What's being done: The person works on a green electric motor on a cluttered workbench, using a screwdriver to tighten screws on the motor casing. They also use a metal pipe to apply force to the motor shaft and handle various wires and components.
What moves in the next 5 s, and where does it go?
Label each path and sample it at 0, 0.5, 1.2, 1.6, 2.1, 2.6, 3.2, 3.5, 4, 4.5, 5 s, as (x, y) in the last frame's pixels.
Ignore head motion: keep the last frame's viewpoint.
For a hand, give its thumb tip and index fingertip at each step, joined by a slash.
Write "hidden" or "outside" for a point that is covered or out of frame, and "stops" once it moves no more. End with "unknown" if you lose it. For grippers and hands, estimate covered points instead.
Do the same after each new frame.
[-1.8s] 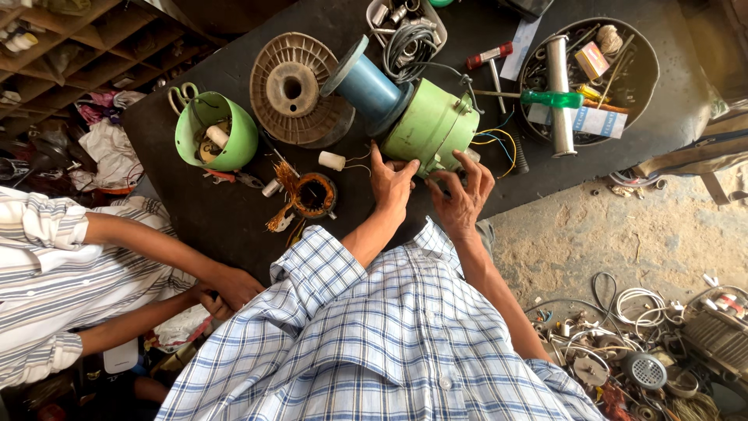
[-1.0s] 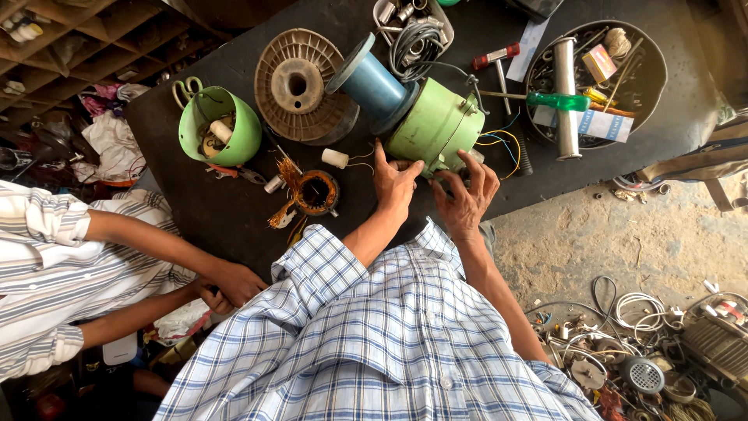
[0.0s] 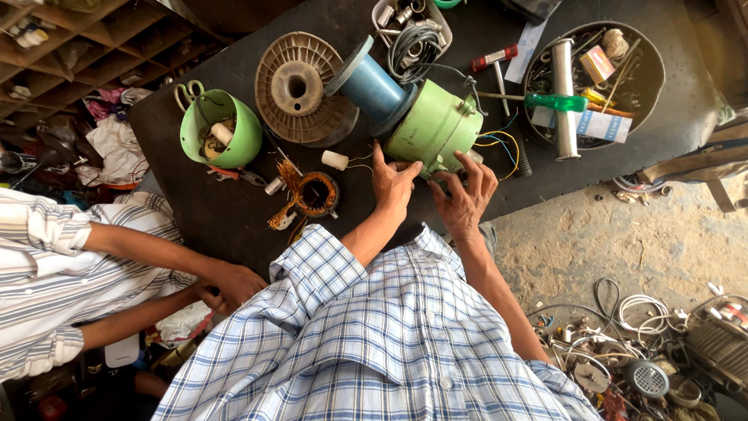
left hand: (421, 164)/(377, 141) (420, 165)/(378, 142) (419, 162)/(373, 146) (418, 162)/(377, 145) (420, 161)/(379, 142) (420, 161)/(378, 142) (421, 164)/(374, 146) (425, 169)/(380, 156) (429, 170)/(402, 168) (439, 174)/(405, 179) (442, 177)/(404, 186)
right hand: (432, 183)/(439, 177) (432, 181)/(440, 176) (432, 181)/(436, 178) (433, 181)/(435, 177) (432, 182)/(438, 176) (431, 181)/(438, 175) (440, 184)/(443, 179) (456, 189)/(459, 182) (437, 150)/(429, 143) (426, 145)/(419, 141) (425, 155)/(425, 155)

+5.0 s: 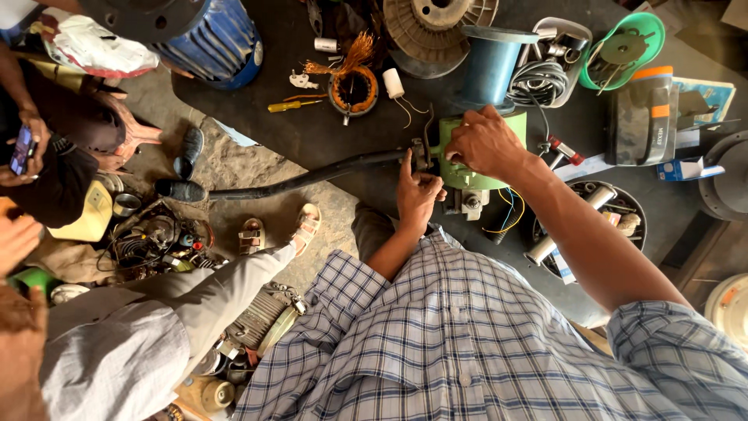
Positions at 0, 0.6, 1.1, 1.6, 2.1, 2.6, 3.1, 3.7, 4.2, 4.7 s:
small metal screw: hidden hidden hidden hidden hidden hidden hidden (455, 178) (447, 168) (448, 164)
left hand: (441, 179)/(409, 152) (447, 192)/(429, 161) (444, 195)/(448, 171) (445, 173)/(468, 156) (448, 156)/(472, 140) (452, 152)/(480, 138) (455, 154)/(488, 142) (447, 154)/(475, 131) (443, 161)/(474, 137) (444, 155)/(467, 127)
right hand: (454, 161)/(453, 160) (455, 205)/(450, 187) (464, 212)/(464, 201) (440, 203)/(445, 197) (447, 183)/(453, 177) (446, 174)/(453, 168) (442, 179)/(457, 175) (453, 181)/(470, 175) (445, 179)/(465, 172) (447, 183)/(465, 177)

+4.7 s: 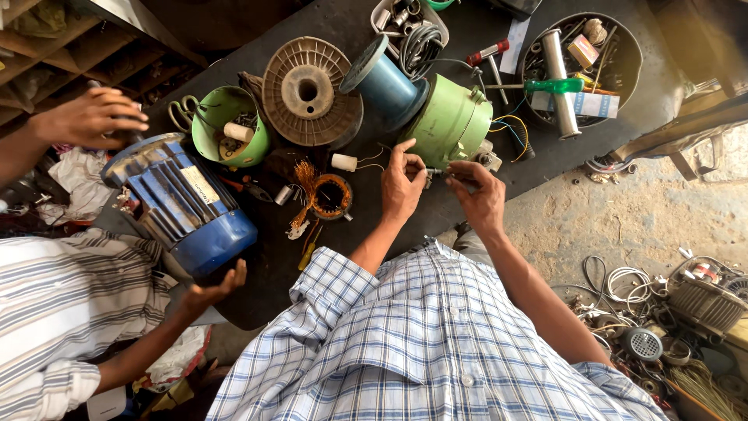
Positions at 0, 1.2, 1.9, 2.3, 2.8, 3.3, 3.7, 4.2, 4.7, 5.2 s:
left hand: (425, 170)/(414, 140) (431, 153)/(429, 120) (433, 155)/(431, 122) (433, 155)/(431, 122) (435, 155)/(433, 121) (434, 154)/(431, 121) (434, 155)/(430, 123) (433, 156)/(423, 120) (430, 154)/(412, 115) (449, 158)/(415, 111)
right hand: (448, 181)/(452, 164) (456, 166)/(456, 161) (453, 162)/(450, 161) (451, 166)/(451, 162) (467, 167)/(453, 169) (462, 178)/(453, 170) (458, 179)/(451, 168) (451, 165)/(449, 163) (453, 161)/(452, 162) (484, 156)/(482, 149)

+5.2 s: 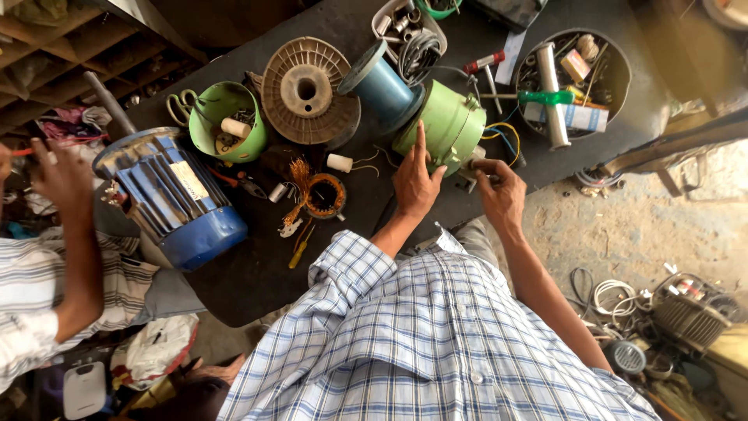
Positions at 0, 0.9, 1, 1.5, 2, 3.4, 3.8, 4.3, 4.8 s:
green-handled screwdriver: (526, 97) (593, 30) outside (445, 101) (435, 105) (418, 111) (417, 114) stops
left hand: (445, 169)/(417, 121) (493, 164)/(431, 152) (495, 164)/(433, 151) (506, 155)/(440, 142) (510, 154)/(440, 141) (505, 150)/(437, 139) stops
right hand: (479, 171)/(477, 163) outside outside (428, 84)/(401, 72) (414, 94)/(397, 76) (392, 111)/(371, 96) (390, 108)/(367, 93) (382, 112)/(360, 111) (389, 115)/(367, 102)

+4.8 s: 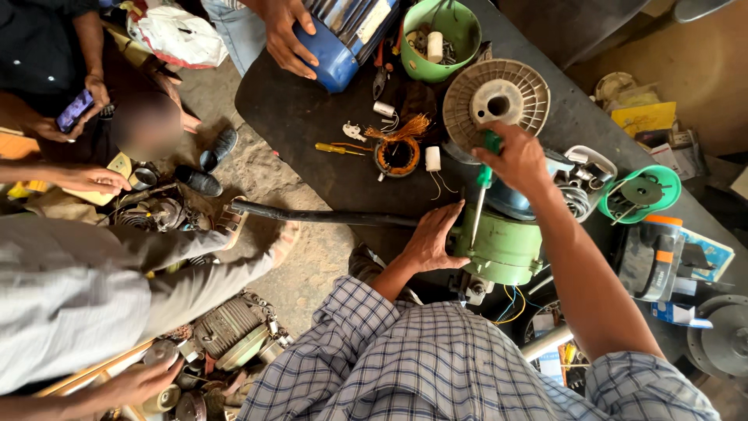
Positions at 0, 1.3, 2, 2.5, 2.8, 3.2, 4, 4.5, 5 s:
green-handled screwdriver: (484, 181) (480, 182) (481, 189) (481, 190) (484, 188) (484, 191) (486, 197) (612, 226) (590, 323)
left hand: (465, 264)/(461, 201) (466, 264)/(456, 200) (464, 265)/(452, 201) (464, 269)/(455, 201) (465, 268)/(454, 200) (464, 270)/(453, 199) (466, 273)/(451, 200) (457, 267)/(448, 199) (480, 290)/(512, 232)
right hand: (479, 154)/(486, 128) (473, 157)/(479, 128) (493, 124)/(481, 143) (493, 134)/(480, 137) (508, 130)/(493, 139) (503, 132)/(489, 136) (510, 137)/(496, 141) (718, 198)/(670, 186) (585, 318)/(604, 306)

